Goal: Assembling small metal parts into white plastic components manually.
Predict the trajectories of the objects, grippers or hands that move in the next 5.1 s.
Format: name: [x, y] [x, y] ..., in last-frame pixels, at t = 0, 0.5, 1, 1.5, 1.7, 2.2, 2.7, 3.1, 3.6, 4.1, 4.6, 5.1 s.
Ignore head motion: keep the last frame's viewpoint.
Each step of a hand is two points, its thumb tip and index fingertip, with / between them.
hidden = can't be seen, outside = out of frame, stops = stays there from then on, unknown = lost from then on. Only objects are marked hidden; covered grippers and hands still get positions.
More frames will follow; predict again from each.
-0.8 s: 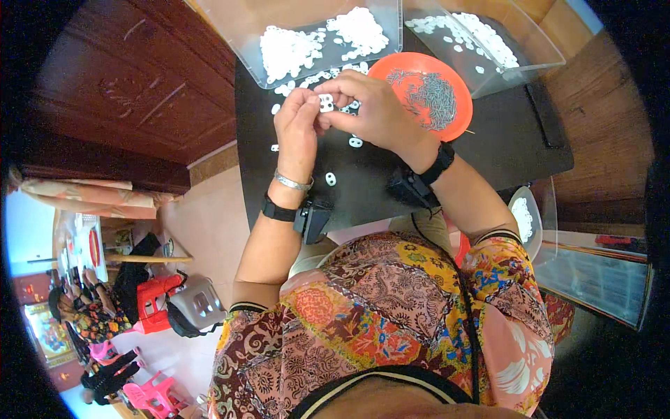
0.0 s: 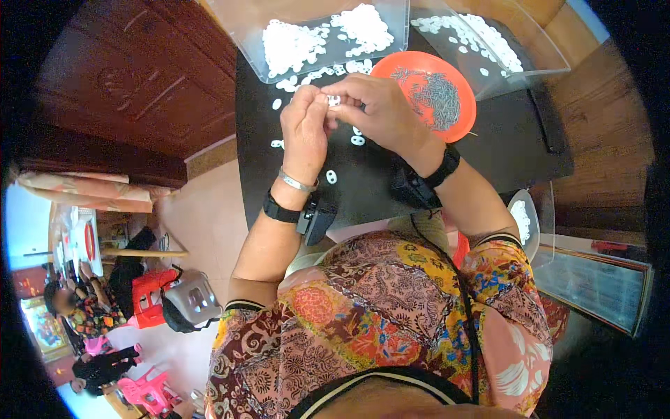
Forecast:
white plastic two-hole component assembly: [334, 102] [332, 105] [331, 101] [331, 97] [351, 65] hidden hidden hidden hidden hidden hidden hidden
cluster of white oval plastic pieces: hidden hidden hidden hidden hidden [310, 113] [310, 113] [310, 113] [310, 113] [310, 113] [292, 160] [269, 195]
left hand: [321, 95]/[329, 106] [317, 99]/[329, 110] [316, 94]/[328, 106] [317, 94]/[325, 104] [304, 87]/[316, 97] [261, 140]/[277, 150] [300, 178]/[309, 187] [305, 181]/[313, 189] [307, 181]/[317, 189] [313, 182]/[321, 189] [294, 188]/[295, 186] [301, 186]/[302, 183]
right hand: [334, 110]/[328, 94] [330, 114]/[325, 100] [331, 108]/[323, 96] [330, 109]/[326, 89] [360, 74]/[356, 53] [498, 23]/[497, 9] [418, 108]/[416, 104] [411, 107]/[413, 105] [418, 94]/[419, 94] [349, 92]/[342, 85] [337, 137]/[320, 132] [319, 117]/[319, 110]

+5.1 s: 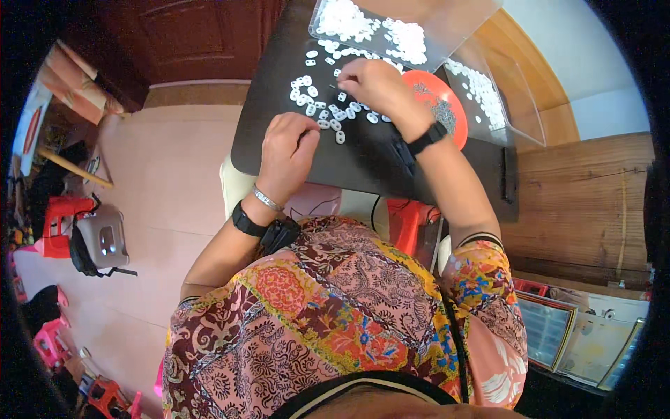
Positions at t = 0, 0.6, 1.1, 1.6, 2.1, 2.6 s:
right hand: [345, 85]/[347, 79] [346, 86]/[349, 83] [347, 92]/[347, 90] [329, 132]/[331, 130] [325, 132]/[324, 129] [343, 79]/[341, 78]

